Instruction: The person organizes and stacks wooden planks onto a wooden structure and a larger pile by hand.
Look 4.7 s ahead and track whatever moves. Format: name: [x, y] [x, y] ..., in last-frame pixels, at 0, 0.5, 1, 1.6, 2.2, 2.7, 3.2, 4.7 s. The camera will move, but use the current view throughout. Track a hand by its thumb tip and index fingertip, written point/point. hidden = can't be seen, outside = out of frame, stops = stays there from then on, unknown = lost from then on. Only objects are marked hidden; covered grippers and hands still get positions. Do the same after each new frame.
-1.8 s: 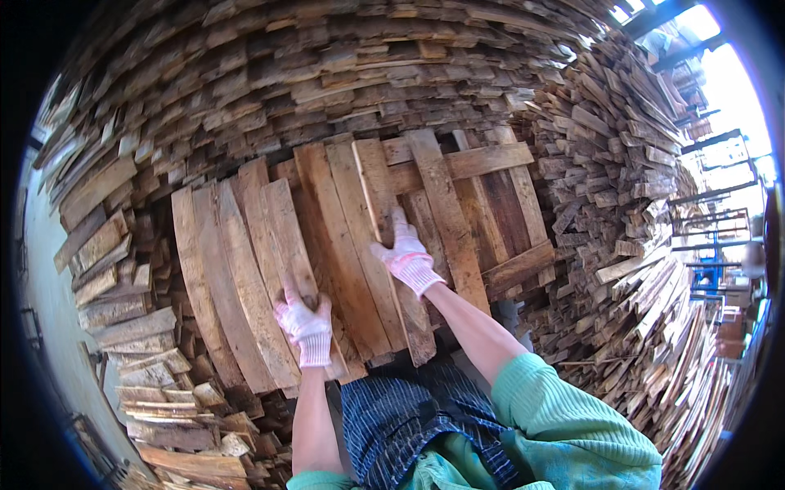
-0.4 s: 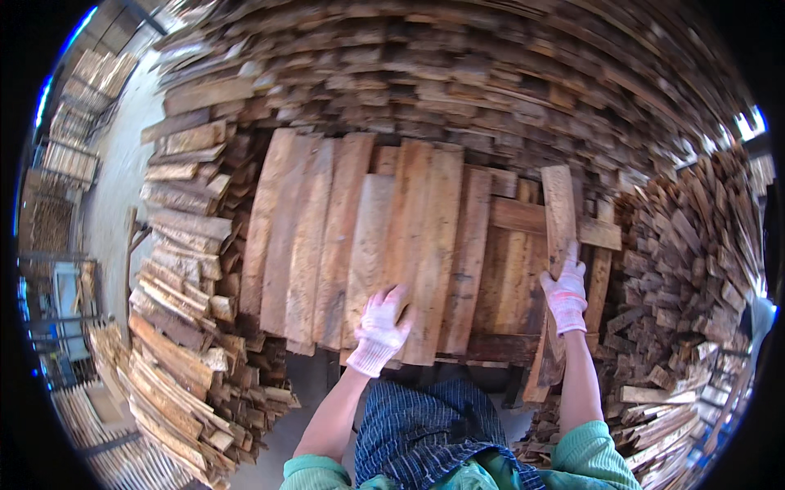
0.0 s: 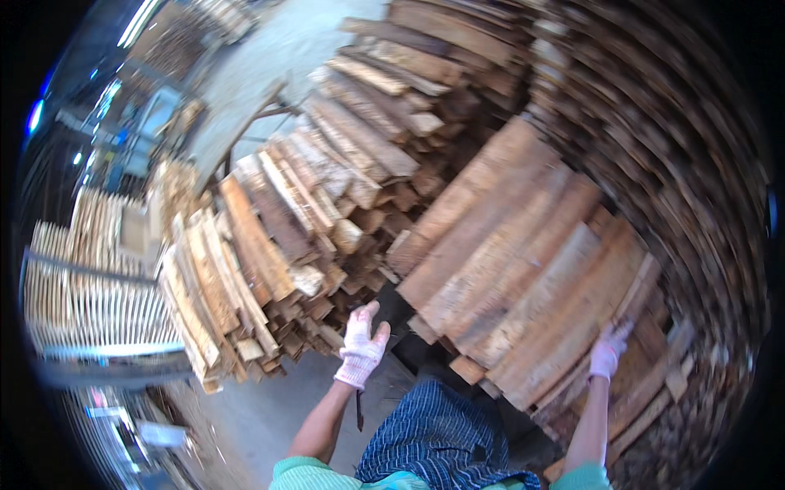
long brown plank: [617, 325] hidden hidden [637, 397] [637, 397] [637, 397] [634, 396] hidden
orange plank with dark tip: hidden [295, 197] [269, 214] [377, 296] [626, 372] [621, 362] [615, 366] [615, 366]
dark plank with pale end: hidden [289, 200] [272, 224] [362, 304] [620, 358] [577, 324] [632, 369] hidden
left hand: [385, 327]/[375, 306] [345, 238]/[315, 225] [302, 246]/[281, 236] [349, 284]/[356, 274] [632, 355]/[631, 308] [581, 335]/[590, 293] [624, 392]/[652, 356] [421, 124]/[405, 132]
right hand: [611, 322]/[632, 320] [623, 327]/[643, 324] [361, 227]/[376, 207] [368, 317]/[396, 280] [586, 384]/[615, 375] [587, 370]/[604, 362] [608, 413]/[640, 401] [594, 311]/[617, 281]

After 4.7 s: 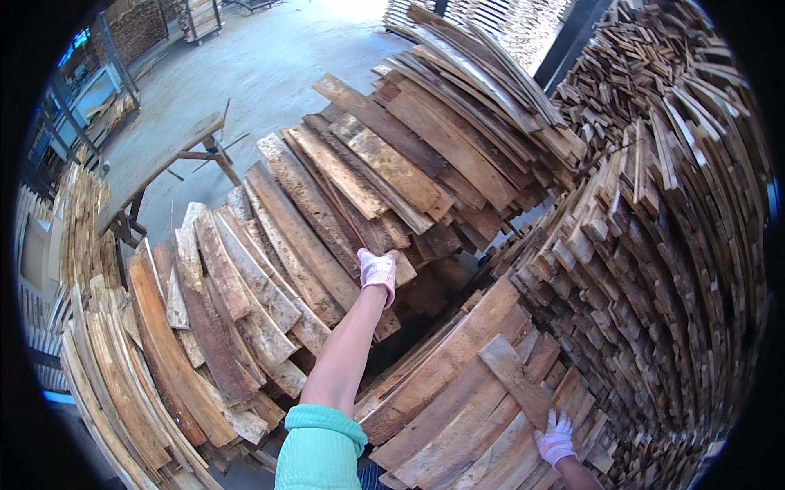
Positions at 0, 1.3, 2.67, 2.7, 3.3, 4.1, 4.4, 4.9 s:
long tan plank: [350, 208] [383, 302] [501, 382] [499, 383] [506, 342] [520, 330] [517, 332] [517, 338]
pair of light planks: hidden [203, 317] [274, 267] [271, 269] [271, 385] [465, 405] [476, 409] [455, 404]
left hand: [397, 253]/[370, 252] [251, 408]/[218, 378] [306, 325]/[287, 293] [304, 326]/[283, 294] [276, 456]/[258, 422] outside/[441, 489] [472, 473]/[477, 447] [470, 415]/[460, 380]
right hand: [533, 436]/[554, 411] [445, 413]/[457, 365] [530, 439]/[552, 413] [529, 438]/[551, 411] [545, 396]/[562, 363] [545, 390]/[555, 359] stops

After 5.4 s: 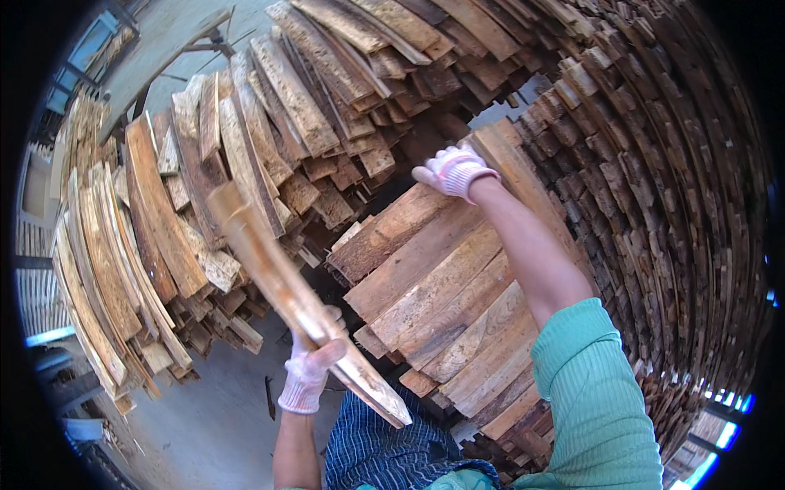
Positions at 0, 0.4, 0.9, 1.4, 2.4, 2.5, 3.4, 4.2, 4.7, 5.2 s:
pair of light planks: [307, 306] [368, 341] [372, 340] [360, 398] [445, 317] [434, 302] hidden hidden [450, 322] [450, 322]
bundle of pale long planks: hidden hidden hidden hidden hidden hidden [188, 162] [204, 160] [237, 222] [257, 213]
bunch of short brown boards: hidden hidden hidden hidden hidden hidden [200, 119] [228, 140] [286, 220] [340, 218]
left hand: [339, 347]/[316, 299] [392, 343]/[348, 323] [389, 337]/[341, 315] [368, 392]/[339, 375] [341, 337]/[319, 308] [285, 310]/[265, 284] [170, 133]/[168, 159] [245, 190]/[211, 193] [275, 289]/[247, 276] [301, 294]/[247, 271]
right hand: [420, 176]/[432, 170] [419, 170]/[435, 170] [418, 169]/[429, 159] [532, 389]/[551, 372] [473, 383]/[489, 351] [465, 377]/[483, 345] [208, 140]/[234, 128] [255, 203]/[281, 192] [287, 271]/[313, 269] [320, 280]/[311, 280]

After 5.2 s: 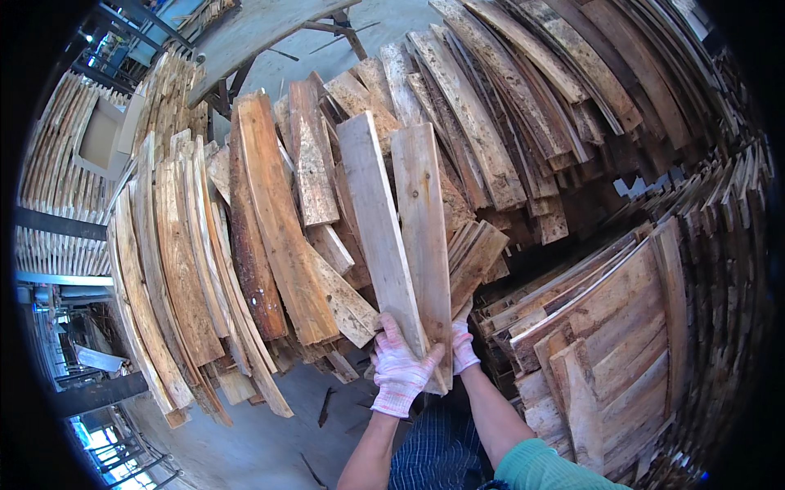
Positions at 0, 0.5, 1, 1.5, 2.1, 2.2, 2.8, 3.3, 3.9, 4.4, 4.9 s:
bundle of pale long planks: [399, 251] [398, 281] [416, 301] [444, 346] [633, 377] [614, 373] [629, 353] [621, 397] [612, 417] [611, 425] [618, 402]
bunch of short brown boards: [472, 263] [451, 267] [446, 277] [476, 292] [650, 421] [648, 433] [629, 448] [609, 489] [614, 481] [614, 463] [600, 470]
left hand: [436, 356]/[375, 317] [385, 355]/[364, 338] [374, 361]/[407, 351] [435, 399]/[445, 367] [609, 403]/[610, 359] [598, 399]/[602, 355] [611, 384]/[644, 348] [606, 430]/[634, 384] [556, 466]/[596, 436] [573, 475]/[601, 423] [575, 450]/[606, 413]
right hand: [435, 324]/[421, 319] [441, 328]/[436, 314] [438, 348]/[448, 332] [477, 383]/[486, 365] [598, 443]/[602, 435] [598, 451]/[606, 439] [618, 450]/[639, 443] outside/[619, 487] [611, 466]/[621, 458] [625, 462]/[632, 459] [594, 468]/[611, 472]

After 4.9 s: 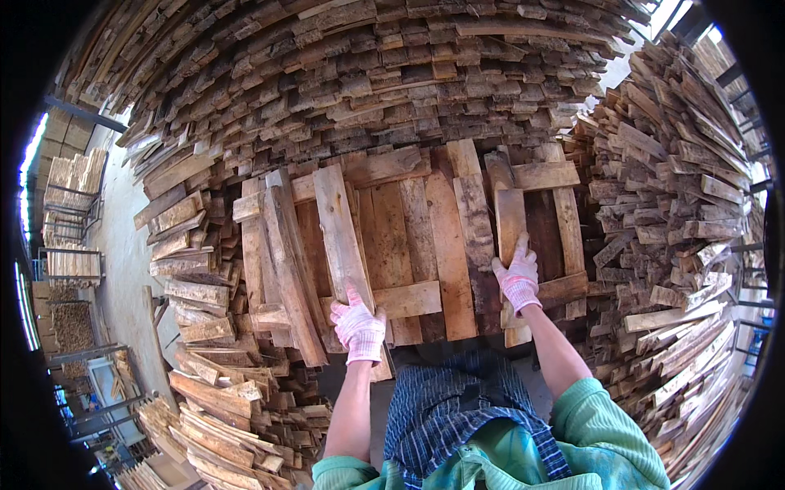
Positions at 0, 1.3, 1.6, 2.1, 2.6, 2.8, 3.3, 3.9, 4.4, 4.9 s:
bundle of pale long planks: [348, 263] [335, 260] [335, 256] [391, 256] [480, 256] [518, 250] [534, 240] stops
bunch of short brown boards: [512, 251] [558, 245] [576, 224] hidden hidden hidden hidden hidden hidden hidden
long grey-brown planks: [292, 269] [292, 269] [292, 269] [292, 269] [292, 269] [292, 269] [292, 269] [297, 253] [370, 257] [580, 224]
small dark wood block: hidden hidden hidden hidden hidden hidden [563, 208] [388, 199] [372, 218] [351, 207]
left hand: [383, 312]/[343, 283] [366, 309]/[330, 283] [354, 289]/[321, 265] [404, 287]/[375, 258] [499, 279]/[477, 260] [544, 278]/[517, 248] [377, 272]/[336, 256] [317, 271]/[281, 249] [383, 292]/[355, 256] [378, 234]/[346, 205]
right hand: [496, 263]/[529, 233] [553, 257]/[577, 218] [567, 235]/[591, 193] [522, 246]/[543, 208] [481, 258]/[507, 232] [523, 260]/[542, 224] [554, 250]/[574, 216] [385, 249]/[402, 210] [367, 248]/[392, 210] [565, 217]/[583, 190]

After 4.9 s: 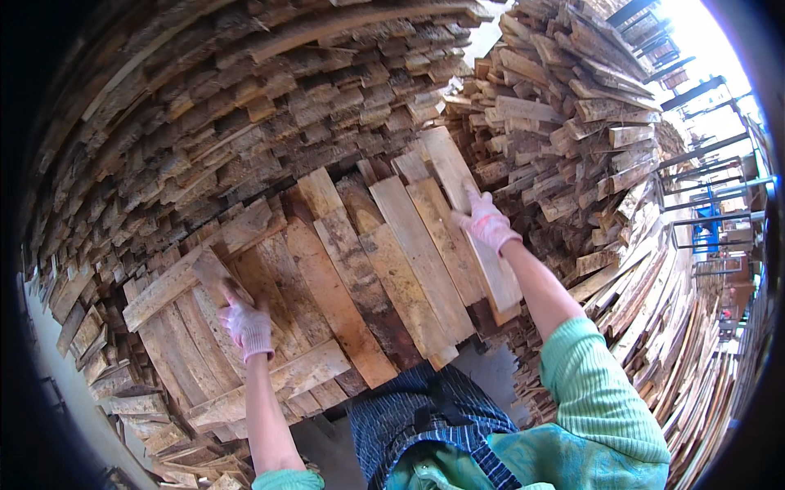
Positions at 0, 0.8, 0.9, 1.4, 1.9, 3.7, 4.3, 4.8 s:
long grey-brown planks: [472, 220] [465, 212] [443, 225] hidden hidden hidden hidden [450, 214]
small dark wood block: [223, 284] [254, 332] [256, 338] hidden hidden hidden hidden hidden
bundle of yellowish planks: hidden hidden hidden outside outside [310, 337] [313, 256] [286, 290]
orange-brown plank: hidden hidden hidden outside outside [230, 364] stops
left hand: [260, 303]/[218, 283] [294, 353]/[258, 338] [286, 352]/[252, 341] outside outside [261, 450]/[243, 424] [224, 475]/[216, 489] outside
right hand: [453, 219]/[466, 183] [444, 202]/[446, 183] [389, 227]/[379, 205] outside/[224, 484] [232, 489]/[209, 473] [274, 337]/[276, 284] [300, 253]/[291, 214] [268, 303]/[272, 243]

